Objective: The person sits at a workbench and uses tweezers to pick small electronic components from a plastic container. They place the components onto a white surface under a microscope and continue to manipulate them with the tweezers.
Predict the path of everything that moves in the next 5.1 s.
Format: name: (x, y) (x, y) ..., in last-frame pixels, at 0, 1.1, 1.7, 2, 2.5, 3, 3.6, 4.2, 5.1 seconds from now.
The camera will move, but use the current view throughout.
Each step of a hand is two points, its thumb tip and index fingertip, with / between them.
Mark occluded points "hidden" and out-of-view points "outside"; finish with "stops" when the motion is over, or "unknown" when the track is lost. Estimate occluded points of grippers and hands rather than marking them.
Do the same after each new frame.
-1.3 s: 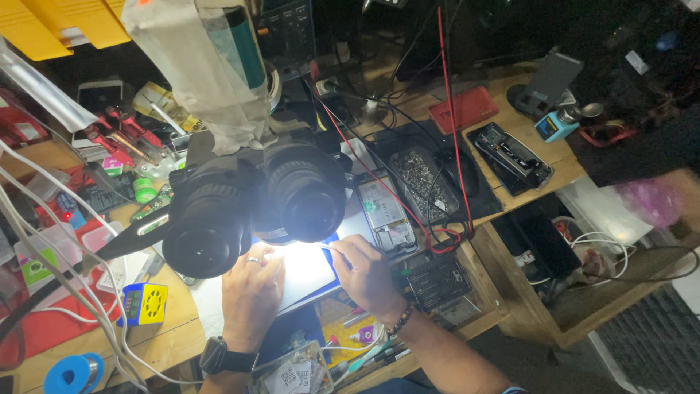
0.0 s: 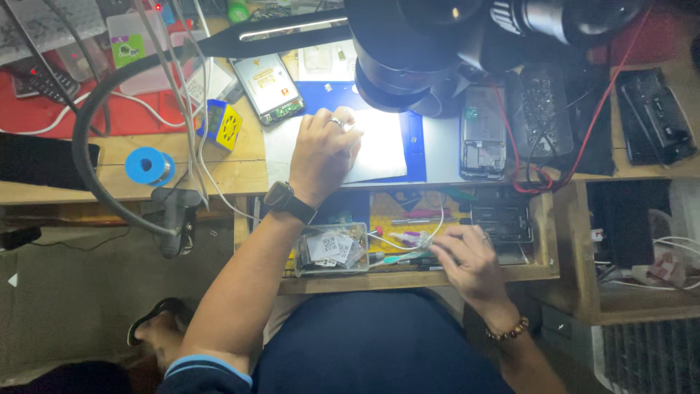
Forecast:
soldering iron with green grip: hidden outside outside (646, 136) (626, 67) outside outside (612, 146) (423, 159)
metal tweezers: (435, 252) hidden hidden (457, 245) (457, 245) (457, 245) (457, 245) hidden hidden
right hand: (434, 249)/(436, 241) outside outside (632, 130)/(640, 118) (610, 51)/(620, 48) outside outside (624, 127)/(622, 127) (399, 149)/(407, 138)

